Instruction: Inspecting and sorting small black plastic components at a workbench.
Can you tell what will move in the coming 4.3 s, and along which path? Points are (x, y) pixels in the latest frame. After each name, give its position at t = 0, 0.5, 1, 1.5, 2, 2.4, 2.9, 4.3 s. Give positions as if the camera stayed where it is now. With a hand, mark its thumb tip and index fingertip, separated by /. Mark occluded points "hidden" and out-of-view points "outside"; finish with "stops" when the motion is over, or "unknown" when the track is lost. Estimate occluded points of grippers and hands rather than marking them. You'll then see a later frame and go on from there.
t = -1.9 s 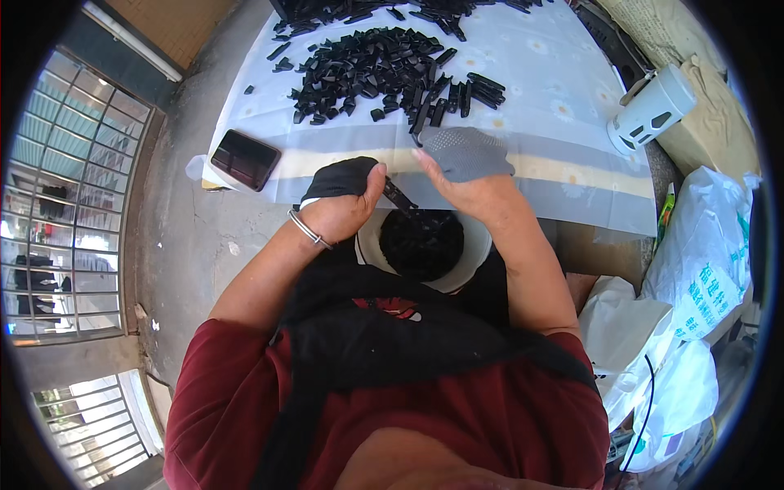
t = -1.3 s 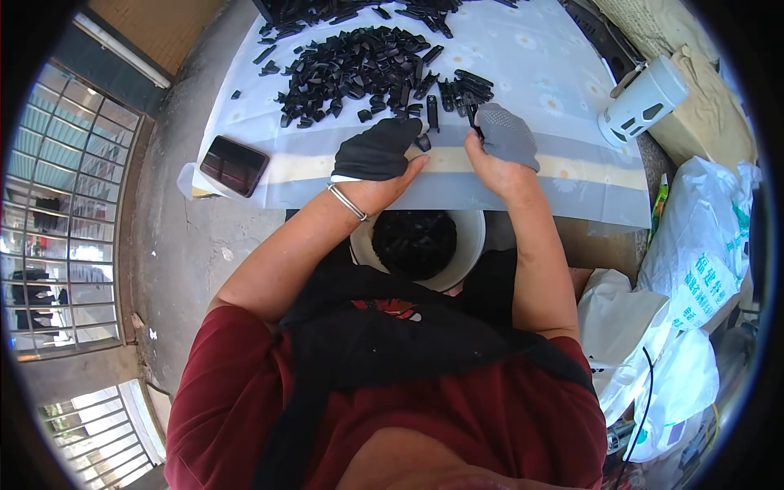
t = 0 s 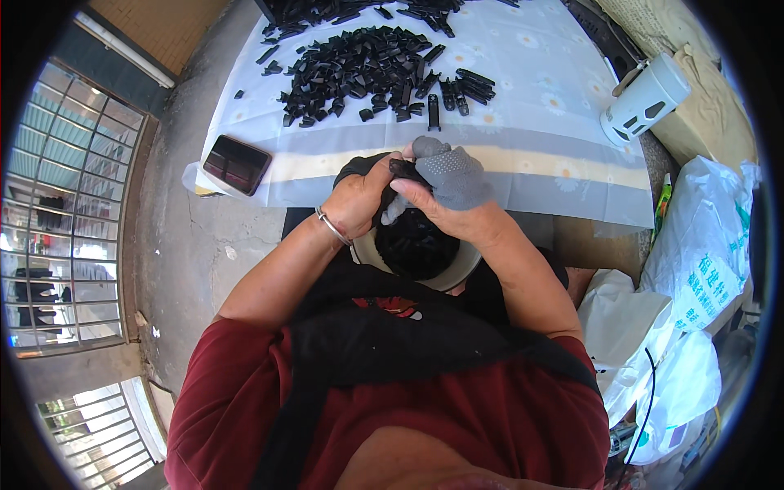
long black plastic part: (405, 170) (405, 167) (401, 206) hidden hidden hidden hidden hidden
long black plastic part: (434, 111) (434, 111) (434, 111) (453, 121) (433, 137) (419, 148) (419, 148) (405, 146)
long black plastic part: hidden hidden hidden hidden hidden (461, 113) (406, 189) hidden
long black plastic part: (475, 77) (475, 77) (475, 77) (475, 77) (455, 93) (440, 105) stops
left hand: (386, 146)/(407, 163) (384, 146)/(388, 166) (393, 152)/(376, 145) (391, 129)/(387, 109) (401, 133)/(393, 112) (385, 145)/(373, 119) (403, 186)/(417, 169) (372, 121)/(353, 113)
right hand: (401, 180)/(412, 158) (417, 184)/(427, 169) (420, 157)/(426, 146) (454, 131)/(460, 115) (461, 96)/(471, 87) (452, 127)/(460, 105) (413, 200)/(406, 172) (404, 156)/(419, 146)

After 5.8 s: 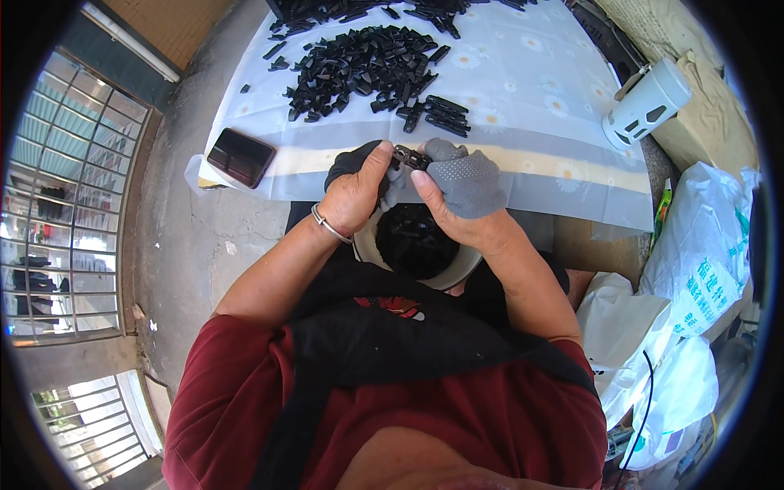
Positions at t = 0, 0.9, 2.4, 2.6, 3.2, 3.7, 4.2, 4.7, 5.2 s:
long black plastic part: (446, 126) hidden (414, 162) (428, 168) (410, 167) (404, 188) hidden hidden hidden
long black plastic part: (448, 119) (448, 119) (448, 119) (448, 119) (448, 119) (448, 119) (440, 139) (427, 147) (412, 185)
small black plastic cap: (377, 105) (368, 113) (398, 162) (401, 163) hidden hidden hidden hidden hidden
left hand: (383, 147)/(399, 160) (375, 129)/(362, 115) (389, 164)/(394, 171) (394, 162)/(399, 170) (384, 149)/(397, 170) (400, 165)/(396, 181) (401, 113)/(397, 99) (380, 136)/(386, 123) (403, 197)/(416, 164)
right hand: (414, 173)/(425, 158) (425, 141)/(425, 132) (415, 178)/(421, 165) (421, 178)/(427, 156) (413, 183)/(418, 160) (407, 193)/(410, 177) (452, 145)/(462, 136) (437, 156)/(438, 137) (408, 197)/(413, 175)

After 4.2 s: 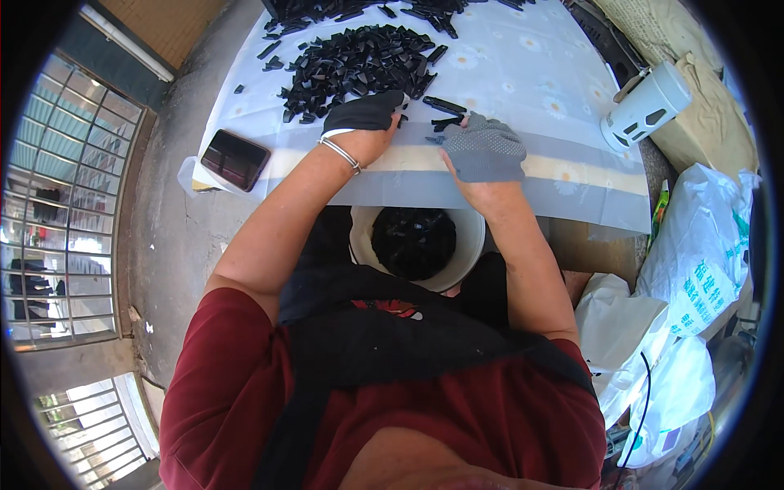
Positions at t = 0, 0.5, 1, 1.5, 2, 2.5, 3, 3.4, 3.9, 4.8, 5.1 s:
long black plastic part: (439, 140) (426, 149) (410, 187) (405, 172) (398, 177) (403, 177) (403, 179) (404, 181) hidden hidden hidden
long black plastic part: (448, 122) (448, 122) (448, 122) (448, 122) (448, 122) (448, 122) (448, 122) (448, 122) (456, 121) (404, 165) (414, 161)
left hand: (399, 114)/(395, 99) (378, 137)/(383, 124) (401, 200)/(414, 166) (384, 150)/(391, 172) (387, 160)/(391, 184) (385, 152)/(389, 177) (389, 153)/(387, 184) (387, 153)/(383, 186) (380, 126)/(367, 114) (398, 180)/(391, 168) (400, 167)/(402, 169)
right hand: (451, 146)/(461, 137) (436, 157)/(437, 138) (406, 200)/(412, 177) (416, 187)/(425, 170) (407, 189)/(418, 173) (416, 198)/(425, 176) (418, 198)/(427, 177) (422, 198)/(429, 180) (434, 144)/(443, 137) (402, 185)/(407, 153) (407, 176)/(415, 159)

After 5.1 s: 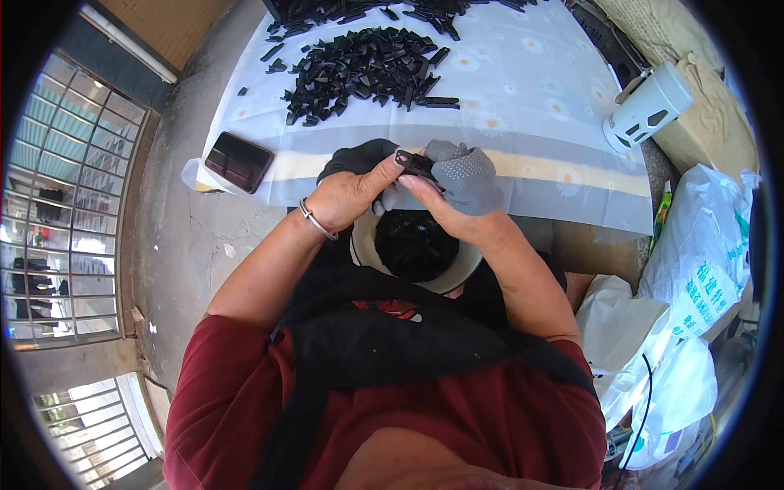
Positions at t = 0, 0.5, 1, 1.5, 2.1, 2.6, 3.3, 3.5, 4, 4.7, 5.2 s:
long black plastic part: (415, 164) (407, 170) (407, 174) (387, 213) hidden hidden hidden hidden hidden hidden hidden
long black plastic part: (439, 102) (439, 102) (439, 102) (439, 102) (435, 109) (438, 117) (412, 151) (406, 150) (403, 154) (389, 180) hidden
left hand: (401, 170)/(403, 172) (382, 145)/(391, 172) (389, 148)/(387, 175) (379, 114)/(368, 104) (371, 114)/(369, 97) (372, 127)/(365, 114) (389, 170)/(397, 159) (383, 170)/(393, 162) (378, 145)/(395, 156) (385, 167)/(384, 183) (373, 130)/(369, 118)
right hand: (408, 179)/(416, 162) (418, 186)/(426, 166) (420, 191)/(431, 178) (416, 182)/(429, 170) (457, 137)/(462, 118) (443, 130)/(442, 121) (408, 178)/(402, 160) (407, 172)/(404, 157) (405, 172)/(416, 156) (394, 198)/(404, 187) (445, 116)/(442, 100)

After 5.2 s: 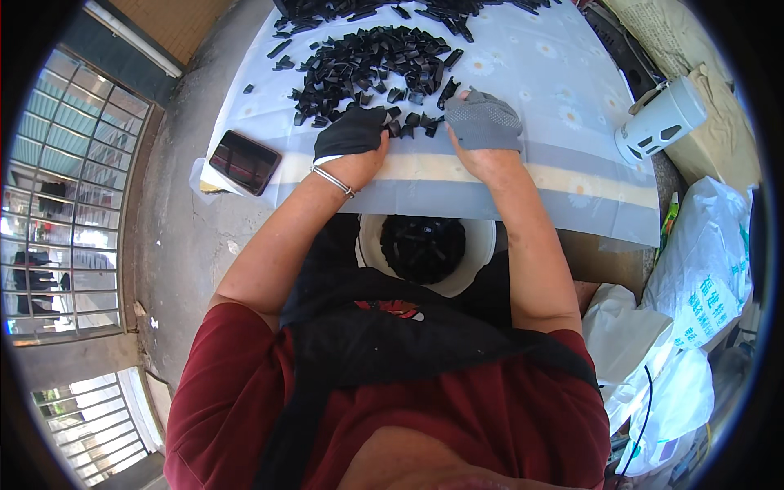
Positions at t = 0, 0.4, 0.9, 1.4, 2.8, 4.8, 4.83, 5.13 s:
long black plastic part: (458, 99) (453, 123) (418, 141) (423, 143) (402, 175) hidden hidden hidden
long black plastic part: (447, 92) (447, 92) (447, 92) (447, 92) (447, 92) (421, 128) (421, 130) (418, 163)
left hand: (382, 131)/(379, 120) (381, 125)/(382, 110) (394, 142)/(391, 114) (407, 157)/(412, 141) (387, 152)/(391, 172) (392, 142)/(393, 120) (392, 144)/(393, 120) (402, 164)/(396, 141)
right hand: (456, 119)/(454, 102) (454, 130)/(457, 120) (416, 151)/(421, 134) (420, 157)/(421, 140) (420, 173)/(424, 186) (429, 139)/(436, 124) (427, 140)/(434, 125) (411, 174)/(414, 151)

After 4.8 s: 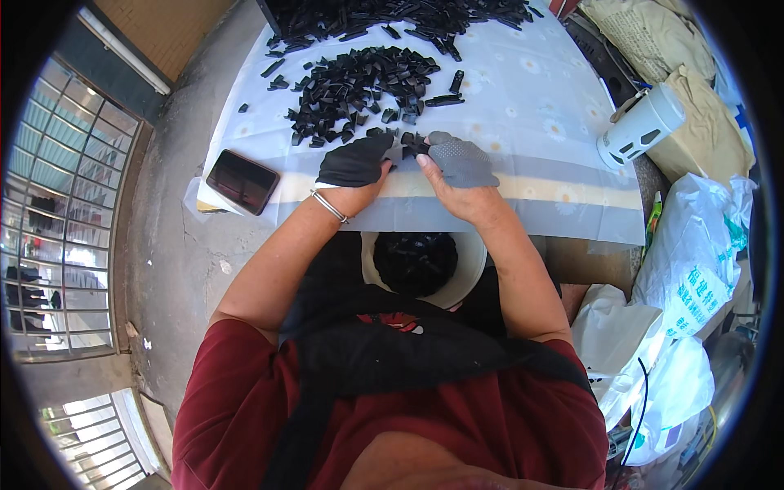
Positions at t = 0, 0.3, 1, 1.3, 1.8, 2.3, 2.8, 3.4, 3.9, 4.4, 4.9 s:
long black plastic part: (418, 148) (416, 181) (411, 182) (409, 196) hidden hidden hidden hidden hidden hidden hidden
long black plastic part: (445, 99) (445, 99) (445, 99) (445, 99) (440, 99) (435, 146) (419, 206) (428, 197) hidden hidden hidden
long black plastic part: (457, 81) (457, 81) (457, 81) (457, 81) (457, 81) (457, 81) (457, 81) (457, 81) (457, 81) (446, 125) (434, 169)
left hand: (388, 162)/(388, 139) (399, 182)/(393, 160) (390, 159)/(397, 187) (403, 181)/(400, 197) (403, 157)/(402, 141) (391, 171)/(399, 157) (403, 192)/(409, 196) (411, 173)/(408, 201) (396, 183)/(386, 175) (422, 160)/(419, 146) (403, 169)/(414, 149)
right hand: (422, 157)/(428, 143) (409, 192)/(410, 169) (419, 199)/(423, 177) (405, 213)/(412, 199) (457, 113)/(455, 97) (439, 158)/(438, 143) (406, 216)/(416, 192) (433, 212)/(443, 195) (442, 199)/(448, 195) (444, 91)/(452, 86) (433, 176)/(437, 152)

